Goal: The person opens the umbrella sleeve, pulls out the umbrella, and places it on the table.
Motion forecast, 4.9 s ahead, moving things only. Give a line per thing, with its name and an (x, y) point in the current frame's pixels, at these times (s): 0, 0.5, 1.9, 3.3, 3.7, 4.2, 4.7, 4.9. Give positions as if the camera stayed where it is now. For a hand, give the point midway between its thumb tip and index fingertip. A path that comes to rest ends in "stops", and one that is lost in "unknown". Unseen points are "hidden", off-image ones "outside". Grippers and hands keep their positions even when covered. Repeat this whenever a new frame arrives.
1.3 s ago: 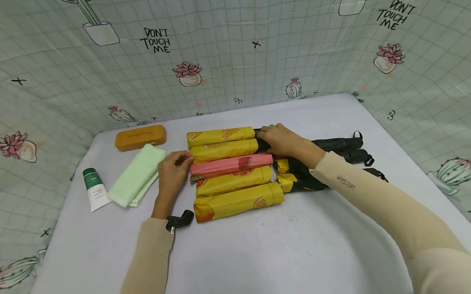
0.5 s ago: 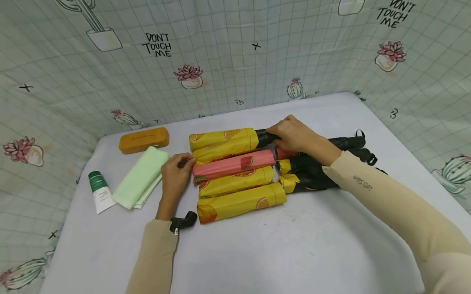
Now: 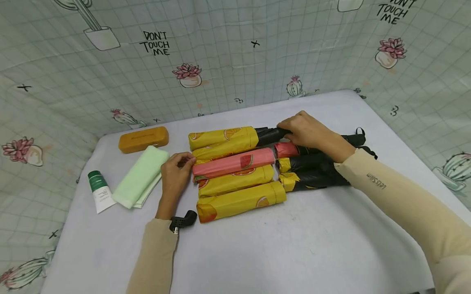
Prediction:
black folded umbrella with yellow tip: (270, 136) (277, 133) (288, 130) (311, 128) (318, 128) (313, 131) (328, 128) (328, 128)
left hand: (197, 157) (197, 156) (197, 157) (197, 157) (198, 157) (198, 157) (197, 150) (192, 143)
right hand: (281, 133) (290, 131) (313, 122) (346, 120) (354, 122) (348, 127) (331, 121) (311, 124)

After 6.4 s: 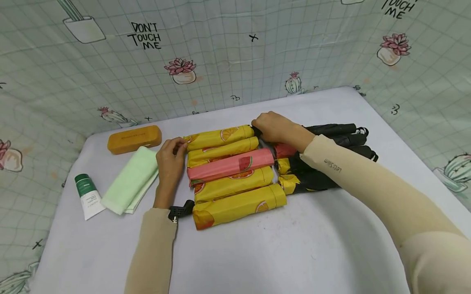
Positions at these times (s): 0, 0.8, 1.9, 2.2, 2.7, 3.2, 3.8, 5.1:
black folded umbrella with yellow tip: (256, 130) (259, 125) (266, 121) (269, 120) (271, 120) (277, 118) (285, 116) (297, 111)
right hand: (259, 134) (266, 128) (279, 120) (284, 119) (287, 117) (298, 114) (311, 110) (329, 101)

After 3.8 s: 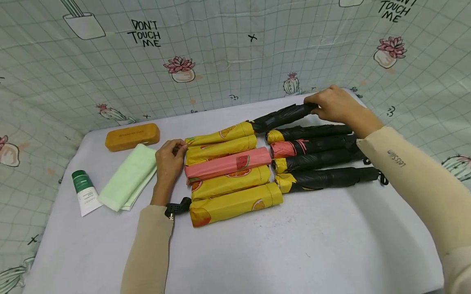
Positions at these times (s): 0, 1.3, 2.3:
black folded umbrella with yellow tip: (283, 116) (294, 112) (308, 114)
right hand: (308, 111) (326, 102) (344, 111)

